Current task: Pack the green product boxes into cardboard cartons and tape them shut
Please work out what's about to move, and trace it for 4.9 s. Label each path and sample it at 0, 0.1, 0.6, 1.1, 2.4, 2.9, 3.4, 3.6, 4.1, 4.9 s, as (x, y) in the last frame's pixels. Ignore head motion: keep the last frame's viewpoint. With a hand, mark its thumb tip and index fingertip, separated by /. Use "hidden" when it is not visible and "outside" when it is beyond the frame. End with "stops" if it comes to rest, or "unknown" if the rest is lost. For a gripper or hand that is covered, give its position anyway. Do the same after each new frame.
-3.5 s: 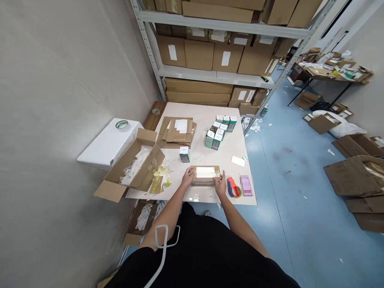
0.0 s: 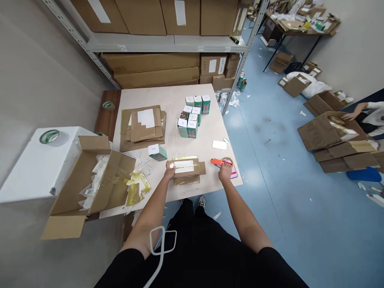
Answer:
orange and blue tape dispenser: (221, 163) (217, 158) (189, 166) (189, 167) (188, 166) (189, 165) (184, 167) stops
right hand: (221, 169)/(220, 165) (219, 165)/(217, 161) (188, 173)/(188, 167) (187, 175)/(187, 169) (188, 174)/(187, 169) (189, 174)/(188, 169) (190, 172)/(188, 169) (190, 169)/(188, 166) (185, 169)/(190, 166) (185, 167)/(189, 165)

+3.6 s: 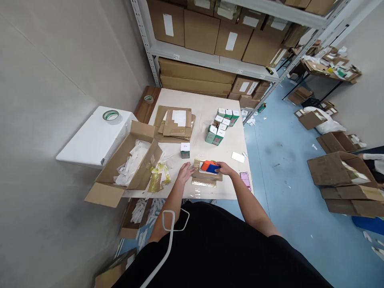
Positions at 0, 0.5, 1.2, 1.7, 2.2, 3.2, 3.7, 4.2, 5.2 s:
small cardboard carton: (205, 174) (205, 174) (204, 173) (204, 172) (205, 172) (206, 171) (208, 171) (210, 170) (213, 171)
orange and blue tape dispenser: (210, 167) (210, 168) (208, 168) (209, 167) (209, 167) (209, 166) (212, 166) (229, 168) (228, 170)
left hand: (191, 161)/(191, 163) (190, 163)/(189, 165) (192, 167)/(191, 167) (188, 167)/(189, 167) (194, 170)/(191, 169) (200, 175)/(198, 162) stops
right hand: (216, 171)/(214, 168) (211, 170)/(214, 168) (210, 168)/(213, 167) (210, 168)/(213, 167) (210, 168)/(212, 166) (208, 167)/(212, 167) (210, 169)/(215, 168) (227, 170)/(231, 169) (227, 171)/(229, 169)

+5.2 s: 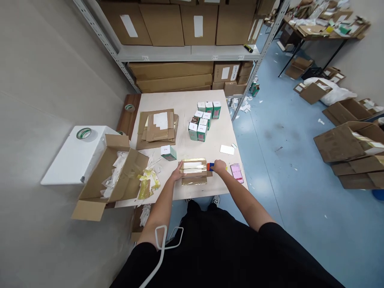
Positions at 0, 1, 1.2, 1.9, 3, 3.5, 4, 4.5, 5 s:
orange and blue tape dispenser: (211, 167) (224, 169) (224, 167) (222, 177) stops
right hand: (212, 168)/(215, 165) (224, 170)/(227, 171) (226, 173)/(227, 171) (202, 167)/(207, 167) (210, 168)/(210, 165) (209, 162)/(214, 158) (215, 163)/(220, 160) (203, 168)/(207, 161) (207, 174)/(207, 168)

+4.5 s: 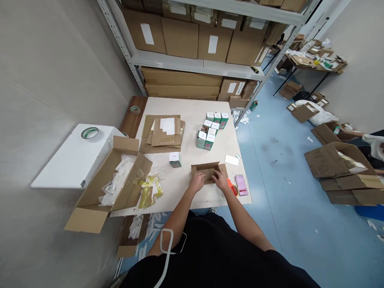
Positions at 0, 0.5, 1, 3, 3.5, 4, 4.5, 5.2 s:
small cardboard carton: (207, 173) (205, 173) (211, 173) (138, 219) (141, 213) (173, 191) (206, 177) (201, 173)
handful of white paper scraps: hidden hidden hidden (128, 182) (108, 182) (172, 189) (205, 181) (194, 176)
left hand: (204, 178)/(208, 176) (196, 185)/(198, 183) (202, 188)/(205, 187) (135, 244)/(139, 237) (141, 237)/(145, 230) (172, 212)/(174, 207) (197, 193)/(199, 189) (184, 181)/(185, 172)
right hand: (211, 177)/(214, 170) (214, 184)/(214, 177) (217, 177)/(215, 166) (127, 185)/(125, 184) (115, 184)/(109, 187) (177, 190)/(170, 193) (214, 173)/(209, 167) (193, 167)/(193, 161)

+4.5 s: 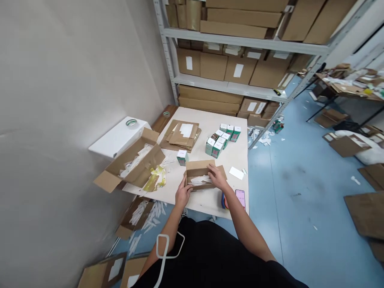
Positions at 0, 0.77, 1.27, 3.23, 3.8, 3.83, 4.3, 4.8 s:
small cardboard carton: (200, 175) (199, 173) (199, 174) (202, 174) (205, 176) (205, 176) (204, 186) (163, 185)
green product box: (182, 158) (182, 158) (180, 157) (203, 175) (205, 178) (205, 179) (203, 190) (164, 189)
handful of white paper scraps: (200, 180) (193, 174) (198, 175) hidden hidden hidden hidden hidden
left hand: (190, 189)/(193, 186) (184, 178)/(187, 170) (175, 159)/(174, 152) (192, 177)/(193, 168) (196, 187)/(196, 184) (196, 187)/(197, 185) (196, 197)/(197, 197) (161, 201)/(163, 202)
right hand: (208, 173)/(205, 167) (193, 165)/(195, 160) (184, 152)/(187, 152) (217, 173)/(223, 169) (214, 184)/(217, 175) (214, 185)/(218, 176) (209, 185)/(210, 174) (171, 184)/(170, 173)

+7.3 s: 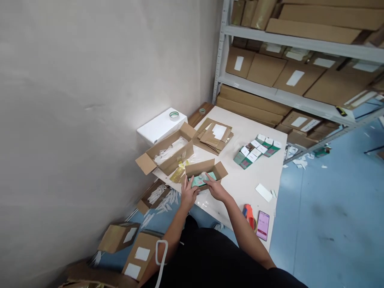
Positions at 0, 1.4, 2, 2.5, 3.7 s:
small cardboard carton: (202, 176) (220, 178) (221, 181) (221, 178) (226, 183)
green product box: (203, 179) (220, 178) (220, 178) (220, 178) hidden
left hand: (199, 189)/(198, 190) (205, 172)/(205, 164) (205, 186)/(213, 176) (210, 178)/(212, 173) (220, 185)/(222, 178)
right hand: (209, 184)/(201, 179) (229, 193)/(233, 184) (228, 193)/(238, 188) (224, 191)/(228, 189) (247, 207)/(249, 208)

